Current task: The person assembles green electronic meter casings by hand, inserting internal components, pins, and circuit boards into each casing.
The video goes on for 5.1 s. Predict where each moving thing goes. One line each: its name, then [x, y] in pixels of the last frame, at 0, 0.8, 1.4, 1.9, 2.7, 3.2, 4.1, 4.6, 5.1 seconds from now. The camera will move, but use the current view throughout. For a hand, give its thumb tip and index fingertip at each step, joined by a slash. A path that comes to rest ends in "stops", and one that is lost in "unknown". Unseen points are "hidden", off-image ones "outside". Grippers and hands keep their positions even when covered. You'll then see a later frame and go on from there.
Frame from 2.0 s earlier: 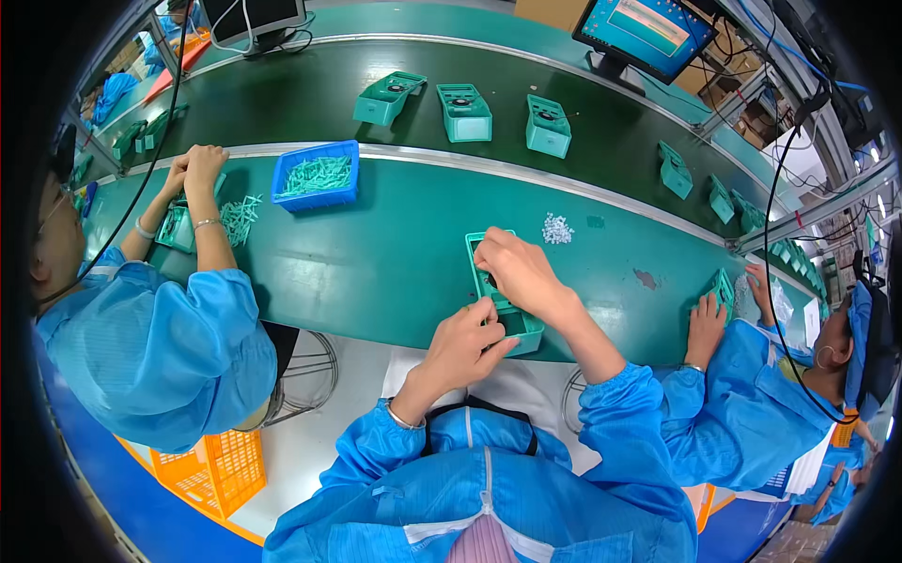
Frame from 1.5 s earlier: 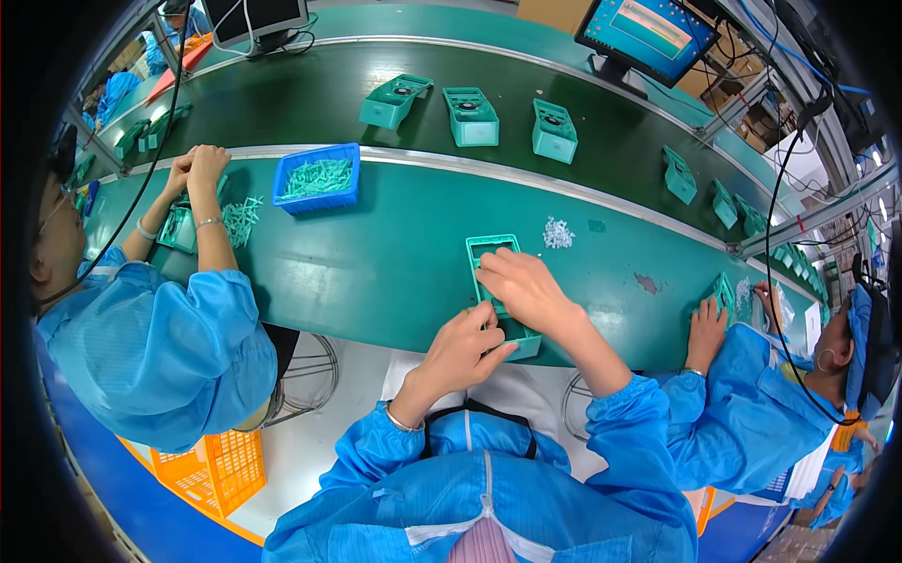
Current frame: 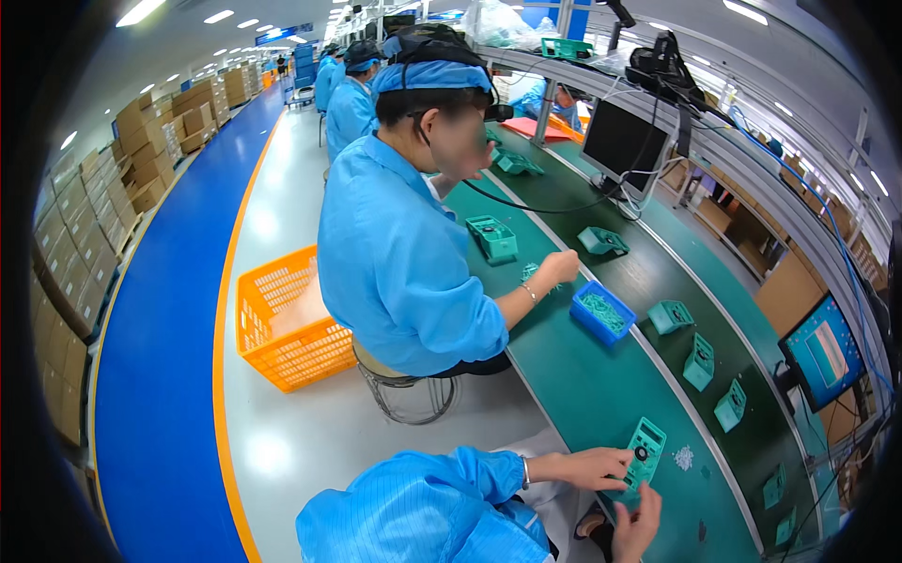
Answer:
green meter casing: [641, 457] [655, 467] [631, 454] [646, 444] [709, 469] [734, 396] [752, 388] [744, 404] [760, 418]
green meter casing: [699, 363] [699, 363] [699, 363] [699, 363] [699, 363] [699, 363] [714, 376] [685, 385] [637, 424]
left hand: [622, 492]/[604, 482] [407, 556]/outside outside outside [679, 392]/[681, 398] [664, 403]/[658, 405] [691, 412]/[695, 405] [649, 428]/[652, 419] [620, 457]/[628, 448]
right hand: [621, 503]/[644, 483] [608, 512]/[634, 500] [590, 510]/[615, 498] [578, 506]/[604, 494] [626, 519]/[652, 513] [704, 450]/[724, 443] [735, 430]/[754, 422] [720, 433]/[742, 419] [687, 481]/[691, 480]

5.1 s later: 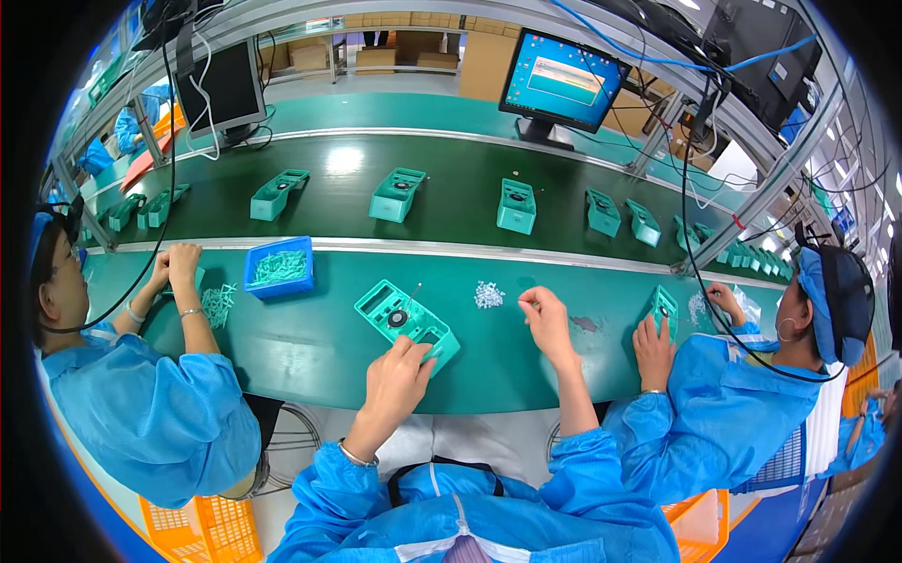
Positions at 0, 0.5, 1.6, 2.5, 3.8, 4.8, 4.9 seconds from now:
green meter casing: [407, 327] [413, 329] [413, 329] [420, 333] [424, 368] [412, 369] [409, 367]
left hand: [430, 362]/[428, 349] [370, 345]/[369, 328] [360, 346]/[355, 328] [388, 362]/[393, 304] [424, 397]/[395, 347] [402, 403]/[377, 353] [395, 402]/[372, 353]
right hand: [522, 302]/[524, 299] [510, 298]/[510, 296] [525, 327]/[522, 325] [522, 328]/[522, 326] [432, 348]/[430, 343] [503, 321]/[498, 311] [516, 314]/[514, 308]

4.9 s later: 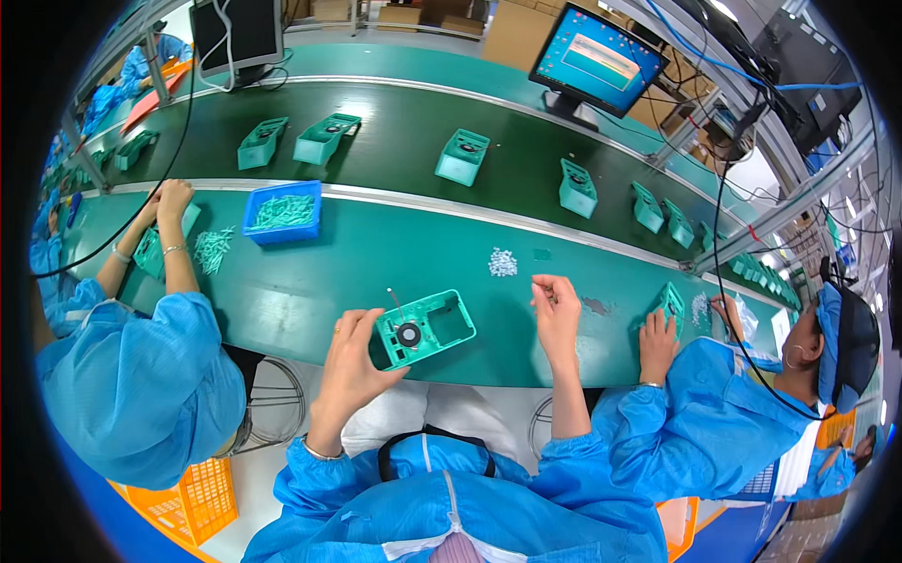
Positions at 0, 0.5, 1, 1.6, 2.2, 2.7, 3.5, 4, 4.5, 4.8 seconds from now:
green meter casing: [420, 331] [420, 331] [420, 331] [425, 331] [423, 330] [426, 329] [427, 326] [421, 311] [410, 305] [444, 305]
left hand: [400, 367]/[381, 312] [397, 367]/[379, 313] [400, 366]/[382, 314] [402, 366]/[384, 311] [400, 364]/[383, 310] [402, 364]/[386, 309] [381, 351]/[404, 291] [395, 326]/[384, 294] [407, 323]/[398, 294] [433, 319]/[430, 287]
right hand: [534, 287]/[532, 281] [520, 281]/[520, 277] [519, 280]/[518, 277] [526, 282]/[527, 280] [523, 289]/[522, 287] [522, 288]/[523, 287] [459, 353]/[460, 352] [434, 356]/[440, 352] [427, 361]/[428, 357] [414, 403]/[408, 403]

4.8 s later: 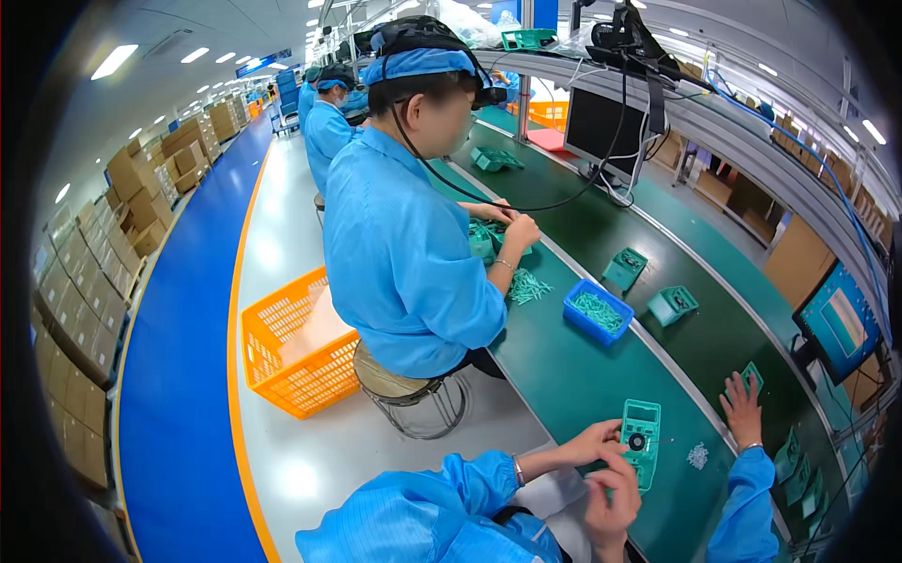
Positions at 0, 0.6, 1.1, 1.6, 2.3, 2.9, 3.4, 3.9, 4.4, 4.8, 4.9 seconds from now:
green meter casing: [637, 445] [629, 441] [625, 453] [629, 463] stops
right hand: [591, 481]/[591, 476] [482, 544]/[486, 536] [634, 478]/[641, 475] [644, 452]/[647, 449] [629, 498]/[634, 495] [636, 448]/[638, 443] [633, 452]/[637, 442] [630, 453]/[636, 445] [630, 463]/[632, 442] [643, 465]/[649, 446] [652, 464]/[660, 447]

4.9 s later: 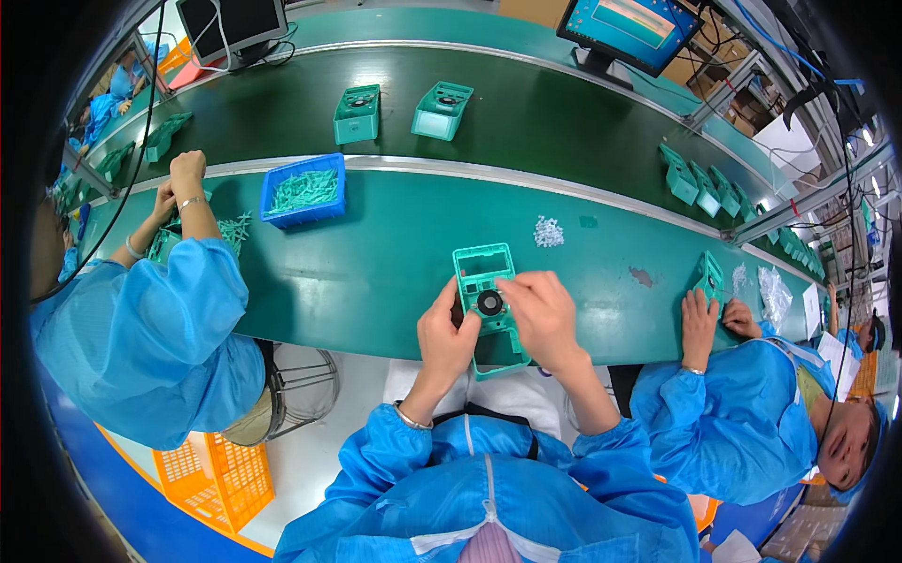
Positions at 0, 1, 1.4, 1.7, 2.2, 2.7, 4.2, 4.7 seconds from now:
green meter casing: [490, 310] [491, 313] [565, 205] [562, 132] [573, 136] stops
green meter casing: [358, 114] [358, 114] [358, 114] [358, 114] [358, 114] [358, 114] [372, 111] [464, 192]
left hand: [471, 310]/[459, 272] [464, 312]/[448, 271] [376, 302]/[369, 278] [379, 305]/[379, 294] [369, 300]/[370, 296] [444, 261]/[433, 268] [482, 199]/[478, 216] [425, 167]/[420, 188]
right hand: [512, 299]/[504, 280] [494, 383]/[504, 359] [556, 275]/[570, 243] [560, 170]/[568, 145] [502, 303]/[506, 290] [468, 350]/[475, 344] [417, 149]/[416, 129] [535, 254]/[549, 237]

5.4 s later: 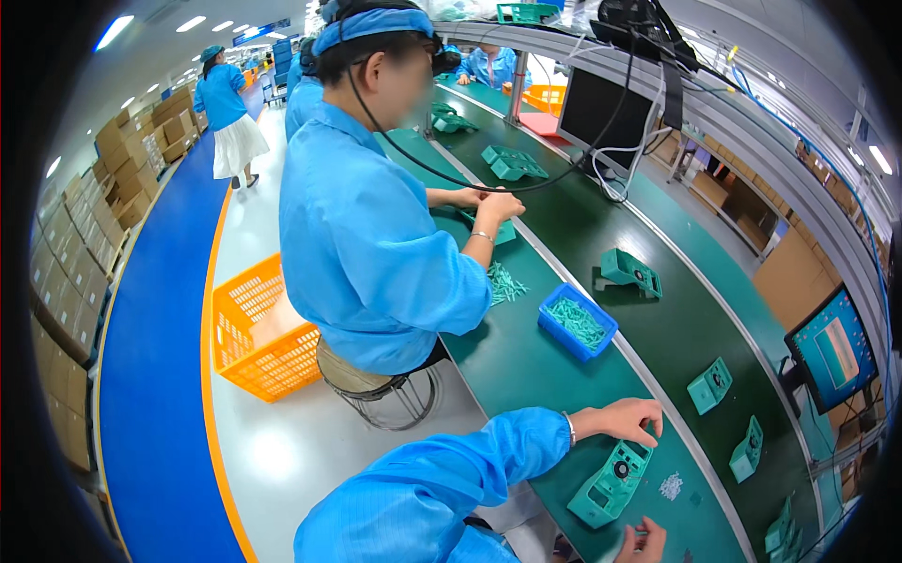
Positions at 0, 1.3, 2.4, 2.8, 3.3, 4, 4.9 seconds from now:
green meter casing: [615, 479] [602, 486] [610, 487] [609, 483] [590, 488] [583, 513] [585, 519]
left hand: [651, 445]/[652, 437] [635, 454]/[643, 447] [639, 451]/[648, 443] [628, 444]/[646, 444] [593, 455]/[602, 454] [585, 484]/[592, 483] [591, 490]/[596, 490]
right hand: [625, 532]/[641, 521] [669, 512]/[672, 510] [673, 509]/[676, 508] [670, 508]/[673, 507] [669, 504]/[672, 504] [614, 507]/[618, 507] [605, 523]/[613, 514]

